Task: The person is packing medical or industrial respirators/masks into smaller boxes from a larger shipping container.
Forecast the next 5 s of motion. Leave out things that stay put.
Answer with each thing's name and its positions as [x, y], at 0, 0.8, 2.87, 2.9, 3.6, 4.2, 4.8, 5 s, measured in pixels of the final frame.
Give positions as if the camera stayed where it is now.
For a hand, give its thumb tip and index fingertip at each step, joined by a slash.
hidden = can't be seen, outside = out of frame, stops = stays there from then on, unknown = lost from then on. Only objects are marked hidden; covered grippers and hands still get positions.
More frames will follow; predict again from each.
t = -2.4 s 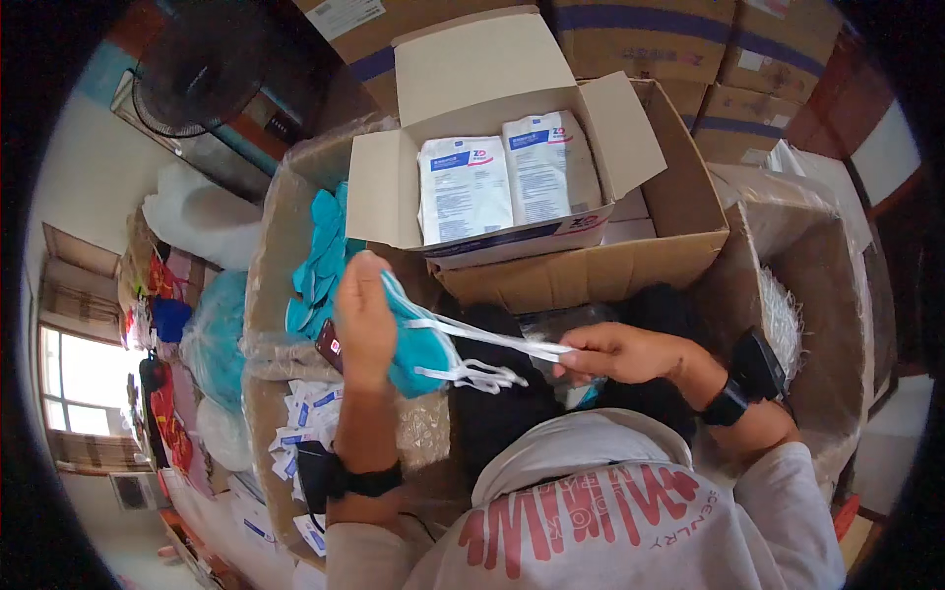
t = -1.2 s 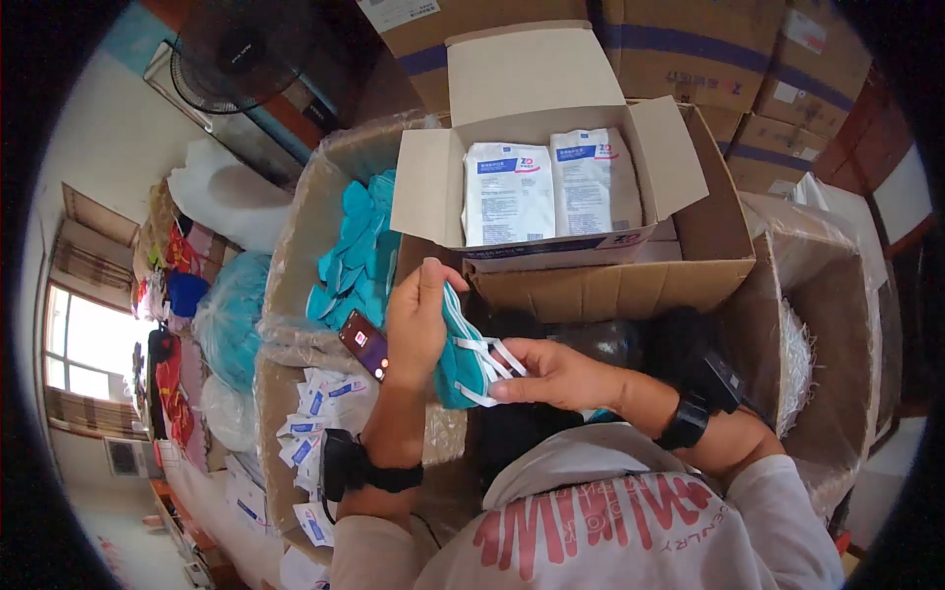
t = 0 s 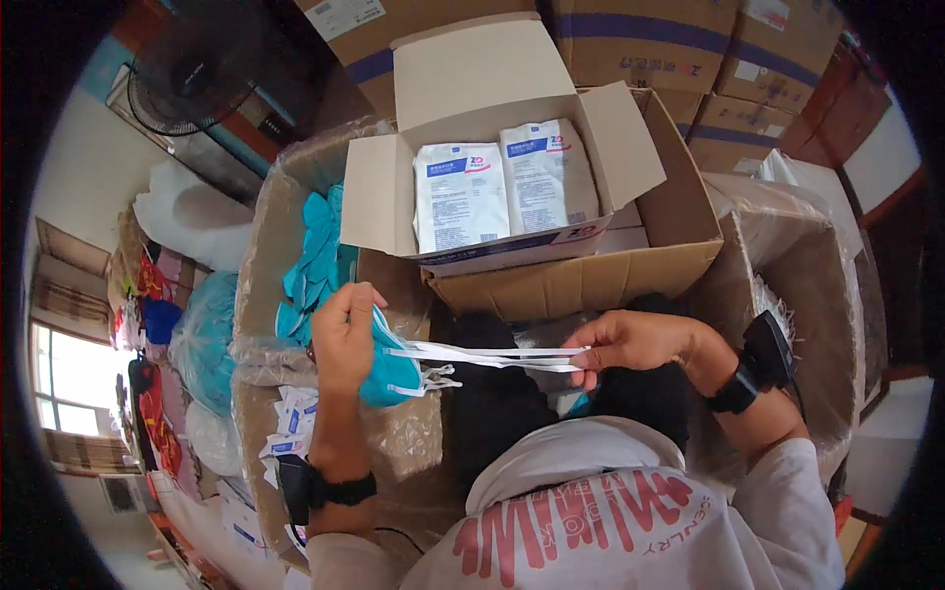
bunch of teal respirator masks: [387, 366] [383, 382] [546, 449] [546, 449] [460, 386] [399, 352] [413, 352] [414, 346]
left hand: [363, 286]/[374, 302] [380, 317]/[377, 325] [573, 480]/[568, 488] [573, 481]/[567, 488] [390, 274]/[399, 328] [331, 259]/[345, 294] [345, 263]/[354, 299] [351, 269]/[359, 300]
right hand: [574, 363]/[571, 378] [585, 352]/[578, 367] [681, 489]/[664, 481] [685, 485]/[666, 482] [547, 277]/[539, 307] [540, 345]/[502, 377] [483, 363]/[465, 395] [483, 388]/[467, 420]

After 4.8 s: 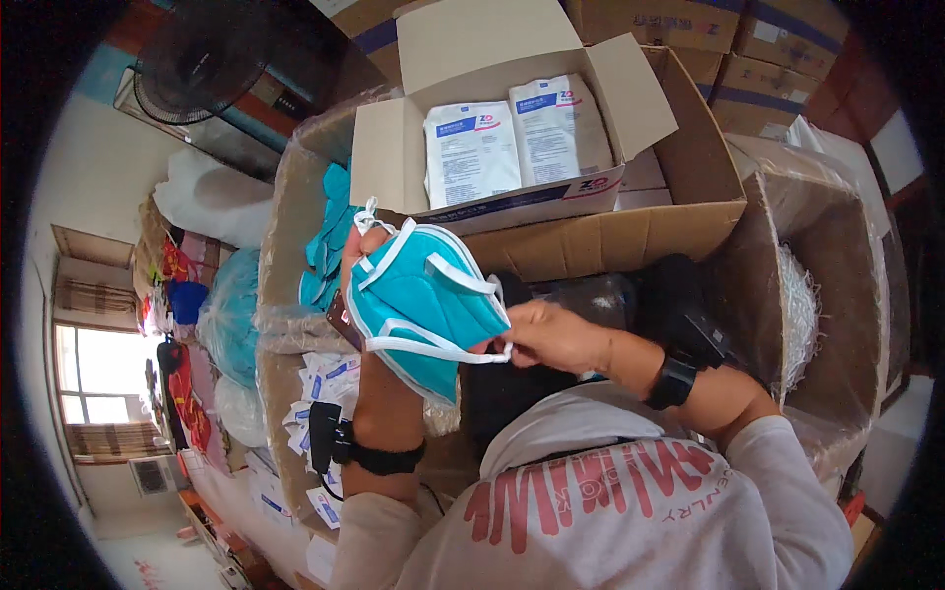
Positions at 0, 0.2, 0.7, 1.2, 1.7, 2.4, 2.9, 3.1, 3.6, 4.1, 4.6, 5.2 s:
bunch of teal respirator masks: [421, 307] [421, 300] [371, 314] [510, 411] [541, 391] [535, 423] [503, 363] [504, 355] [503, 355] [392, 242] [459, 252] [456, 190]
bunch of white elastic straps: hidden hidden hidden hidden hidden hidden hidden hidden hidden [566, 336] [531, 328] [447, 279]
left hand: [355, 222]/[362, 256] [359, 226]/[366, 256] [341, 261]/[348, 265] [549, 363]/[559, 345] [558, 351]/[552, 350] [561, 399]/[567, 386] [554, 318]/[532, 305] [528, 260]/[532, 288] [507, 224]/[520, 261] [303, 195]/[348, 205] [367, 165]/[411, 191] [369, 82]/[416, 113]
right hand: [492, 317]/[475, 351] [491, 343]/[477, 376] [550, 327]/[561, 351] [548, 352]/[557, 340] [568, 370]/[579, 366] [719, 380]/[715, 398] [603, 302]/[598, 309] [580, 285]/[566, 263] [514, 323]/[527, 327] [532, 455]/[548, 440] [515, 284]/[510, 307] [419, 353]/[402, 328]

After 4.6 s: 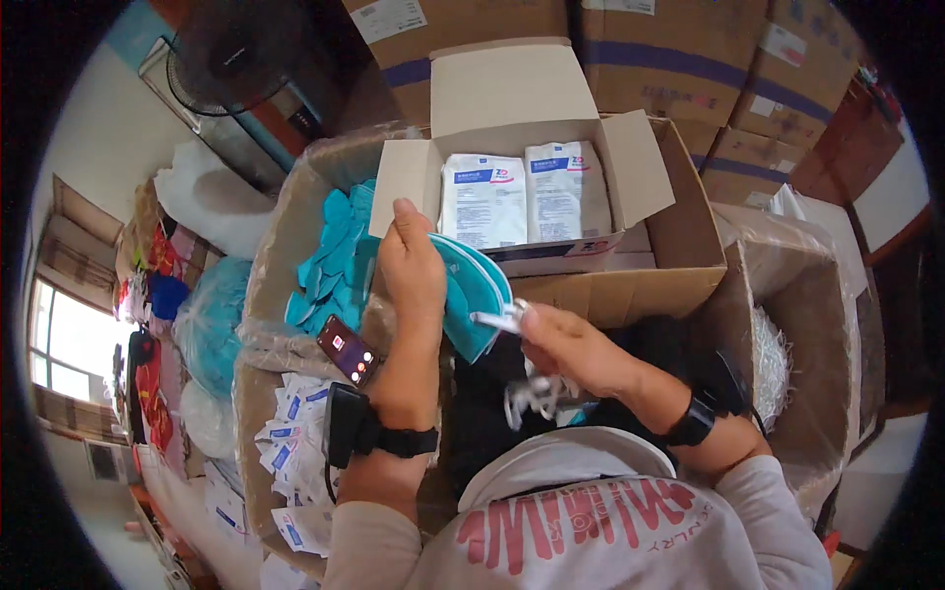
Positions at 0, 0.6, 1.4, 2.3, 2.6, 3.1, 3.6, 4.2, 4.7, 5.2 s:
bunch of teal respirator masks: [470, 295] [478, 237] [289, 225] hidden hidden hidden hidden hidden hidden hidden
bunch of white elastic straps: [532, 369] [480, 316] hidden hidden hidden hidden hidden hidden hidden hidden
white and blue mask pouches: [564, 192] [564, 192] [564, 192] [557, 199] [559, 198] [560, 194] [559, 201] [568, 148] [504, 353] [510, 397]
left hand: [398, 200]/[430, 232] [418, 123]/[449, 160] [230, 213]/[254, 214] [539, 188]/[540, 194] [543, 187]/[538, 199] [545, 187]/[535, 187] [536, 174]/[529, 188] [554, 117]/[551, 112] [562, 336]/[554, 329] [526, 322]/[531, 332]
right hand: [522, 328]/[512, 349] [445, 379]/[435, 355] [806, 334]/[811, 330] [643, 129]/[572, 132] [662, 137]/[582, 134] [684, 146]/[603, 137] [701, 162]/[633, 155] [671, 156]/[686, 96] [581, 353]/[596, 343] [563, 433]/[569, 422]

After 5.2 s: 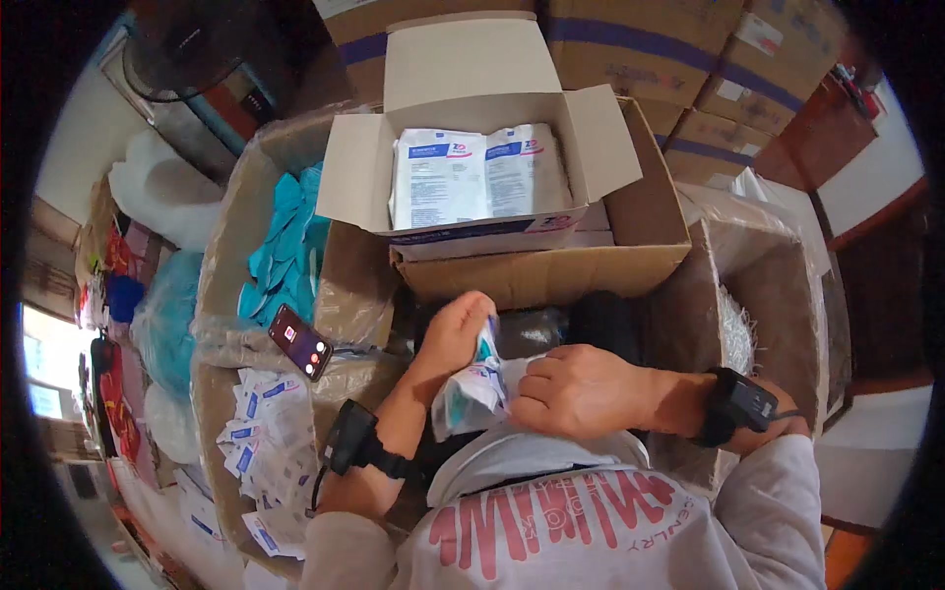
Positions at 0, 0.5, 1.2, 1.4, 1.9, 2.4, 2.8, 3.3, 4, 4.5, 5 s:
white and blue mask pouches: [472, 383] [452, 345] [462, 326] [471, 327] [472, 315] [474, 322] [483, 315] [534, 332] [565, 395] [238, 463] hidden
bunch of teal respirator masks: [486, 358] [480, 339] [480, 302] [491, 299] [579, 353] [566, 367] [551, 353] [604, 262] [747, 248] [721, 256] [588, 331]
left hand: [486, 303]/[491, 314] [430, 261]/[440, 267] [400, 273]/[416, 270] [415, 271]/[430, 270] [423, 262]/[433, 261] [426, 268]/[436, 266] [453, 268]/[456, 266] [503, 254]/[504, 256] [594, 366]/[582, 354] [220, 441]/[211, 437] [528, 313]/[529, 239]
right hand: [533, 420]/[539, 407] [564, 386]/[579, 365] [507, 332]/[517, 302] [513, 306]/[522, 278] [538, 286]/[541, 277] [529, 302]/[537, 290] [530, 288]/[534, 280] [657, 213]/[633, 230] [734, 224]/[713, 209] [710, 246]/[690, 242] [613, 256]/[607, 257]

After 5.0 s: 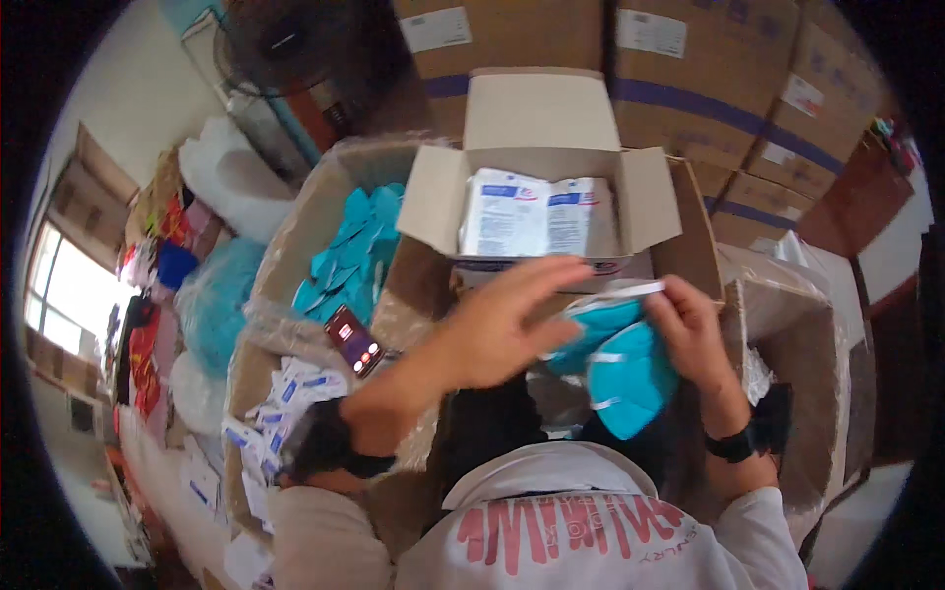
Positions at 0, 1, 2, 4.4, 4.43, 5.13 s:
bunch of teal respirator masks: [620, 361] [644, 364] [630, 362] [562, 348] [562, 347] [512, 309]
left hand: [573, 332]/[582, 273] [629, 340]/[645, 299] [623, 347]/[619, 326] [588, 275]/[584, 290] [588, 273]/[583, 288] [520, 226]/[515, 252]
right hand: [648, 299]/[644, 300] [642, 325]/[646, 311] [607, 319]/[617, 292] [589, 331]/[572, 344] [586, 338]/[571, 348] [633, 331]/[625, 346]

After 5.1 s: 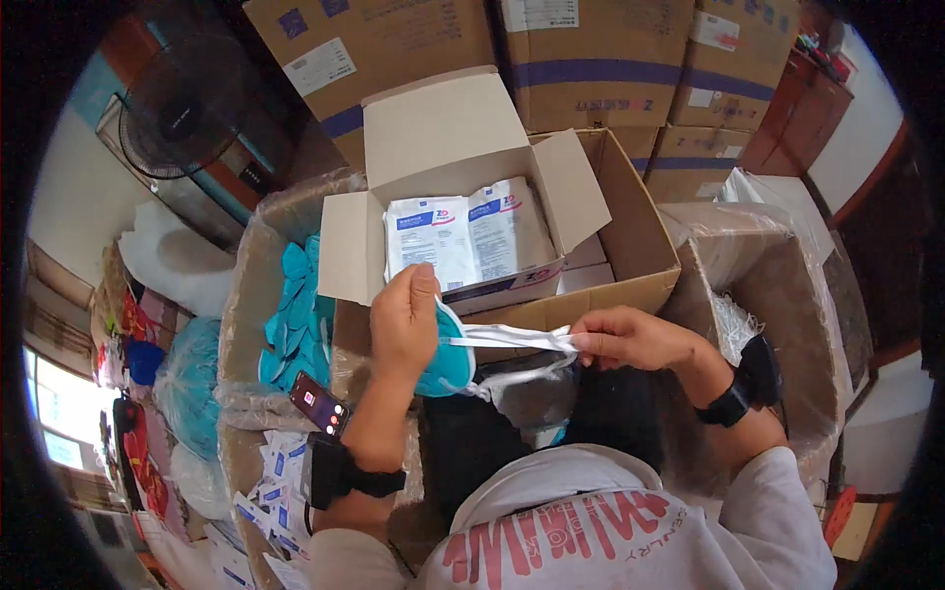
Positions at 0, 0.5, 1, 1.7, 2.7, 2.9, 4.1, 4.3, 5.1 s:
bunch of teal respirator masks: [443, 354] [410, 356] [411, 390] [418, 364] [534, 500] [502, 485] [505, 488] [527, 493] [456, 376]
left hand: [425, 268]/[432, 292] [384, 270]/[399, 298] [395, 356]/[398, 353] [441, 292]/[432, 287] [568, 506]/[561, 505] [580, 511]/[579, 506] [575, 512]/[568, 515] [540, 471]/[537, 482] [419, 259]/[444, 278]
right hand: [578, 339]/[576, 354] [600, 343]/[601, 355] [578, 367]/[563, 344] [583, 314]/[578, 319] [615, 498]/[625, 495] [654, 499]/[653, 504] [725, 473]/[713, 487] [726, 393]/[735, 419] [516, 366]/[514, 356]

